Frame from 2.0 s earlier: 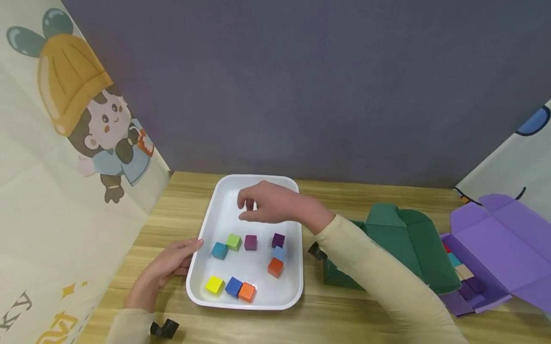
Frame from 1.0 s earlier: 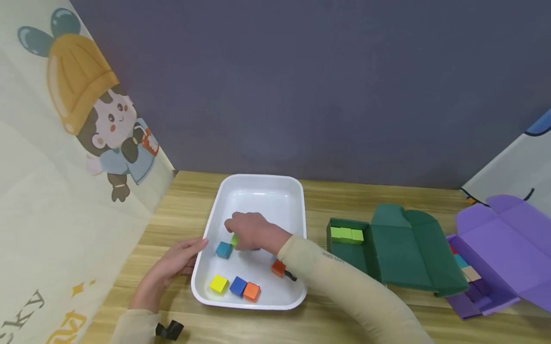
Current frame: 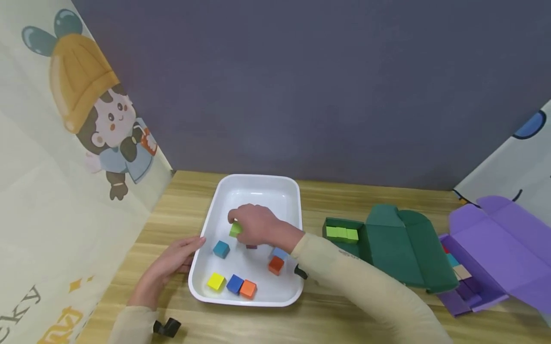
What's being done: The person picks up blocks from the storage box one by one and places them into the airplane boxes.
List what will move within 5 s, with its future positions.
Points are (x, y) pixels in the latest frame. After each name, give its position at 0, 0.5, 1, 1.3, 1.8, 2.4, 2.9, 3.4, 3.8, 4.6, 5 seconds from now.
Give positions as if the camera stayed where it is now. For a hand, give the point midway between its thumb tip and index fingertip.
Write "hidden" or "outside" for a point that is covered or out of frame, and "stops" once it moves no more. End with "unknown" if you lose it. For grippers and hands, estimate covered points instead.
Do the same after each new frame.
lime green cube: (236, 229) (256, 229) (278, 226) (295, 229) (324, 228) (332, 230) (337, 239) (338, 243) (335, 240) (330, 239) (330, 242)
right hand: (235, 231) (255, 232) (277, 232) (295, 235) (324, 233) (332, 236) (337, 241) (339, 248) (334, 244) (341, 248) (344, 248)

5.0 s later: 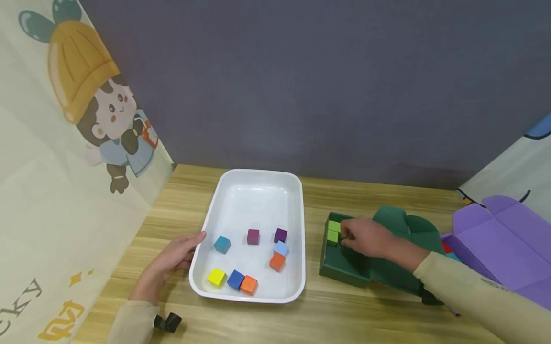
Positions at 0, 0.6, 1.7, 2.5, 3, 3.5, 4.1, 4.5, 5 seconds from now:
orange cube: (277, 262) (277, 262) (277, 262) (277, 262) (277, 262) (277, 264) (276, 266) (276, 268) (292, 254)
right hand: (346, 246) (346, 275) (285, 267) (263, 253) (265, 271) (268, 268) (273, 273) (269, 269) (272, 256)

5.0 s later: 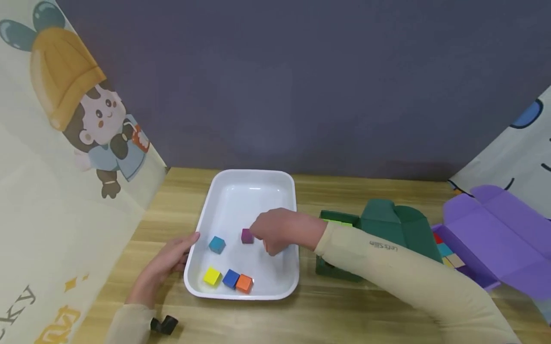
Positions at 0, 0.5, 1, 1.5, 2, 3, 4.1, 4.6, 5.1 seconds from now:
orange cube: (286, 246) (304, 229) (334, 221) (343, 226) (341, 232) (335, 235) stops
right hand: (268, 248) (305, 235) (334, 227) (347, 232) (344, 236) (339, 239) (342, 243) (344, 238) (326, 229)

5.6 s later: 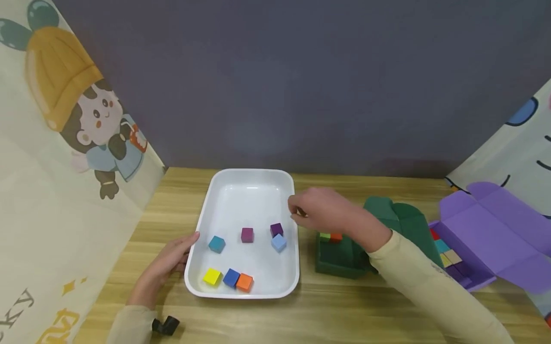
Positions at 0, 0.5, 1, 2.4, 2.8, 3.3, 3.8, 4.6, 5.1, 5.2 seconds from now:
orange cube: (244, 283) (244, 283) (242, 286) (262, 273) (294, 260) (336, 252) (354, 239) (351, 232) stops
right hand: (297, 222) (248, 273) (247, 291) (261, 282) (294, 271) (336, 262) (355, 249) (353, 240) (349, 237) (349, 236)

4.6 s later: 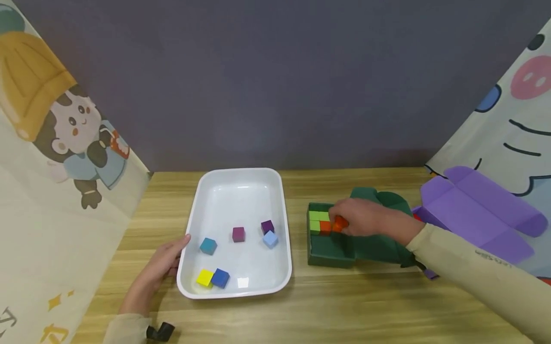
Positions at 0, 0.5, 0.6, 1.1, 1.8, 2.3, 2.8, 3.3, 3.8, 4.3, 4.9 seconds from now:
right hand: (342, 231) (339, 229) (339, 228) (340, 228) (338, 229) (337, 230) (336, 227) (330, 215) (311, 237) (260, 240) (226, 229)

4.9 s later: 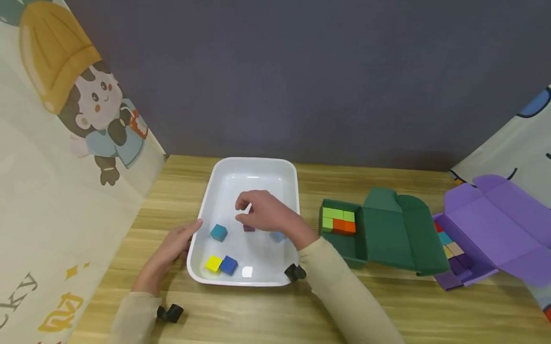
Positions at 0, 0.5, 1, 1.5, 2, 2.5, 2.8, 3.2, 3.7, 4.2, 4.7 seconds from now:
magenta cube: (249, 227) (249, 227) (243, 225) (237, 226) (242, 224) (291, 228) (320, 231) (336, 233) (337, 232) (332, 231) (329, 231)
right hand: (238, 219) (243, 225) (244, 228) (236, 230) (241, 231) (290, 235) (319, 239) (338, 238) (339, 237) (334, 236) (332, 237)

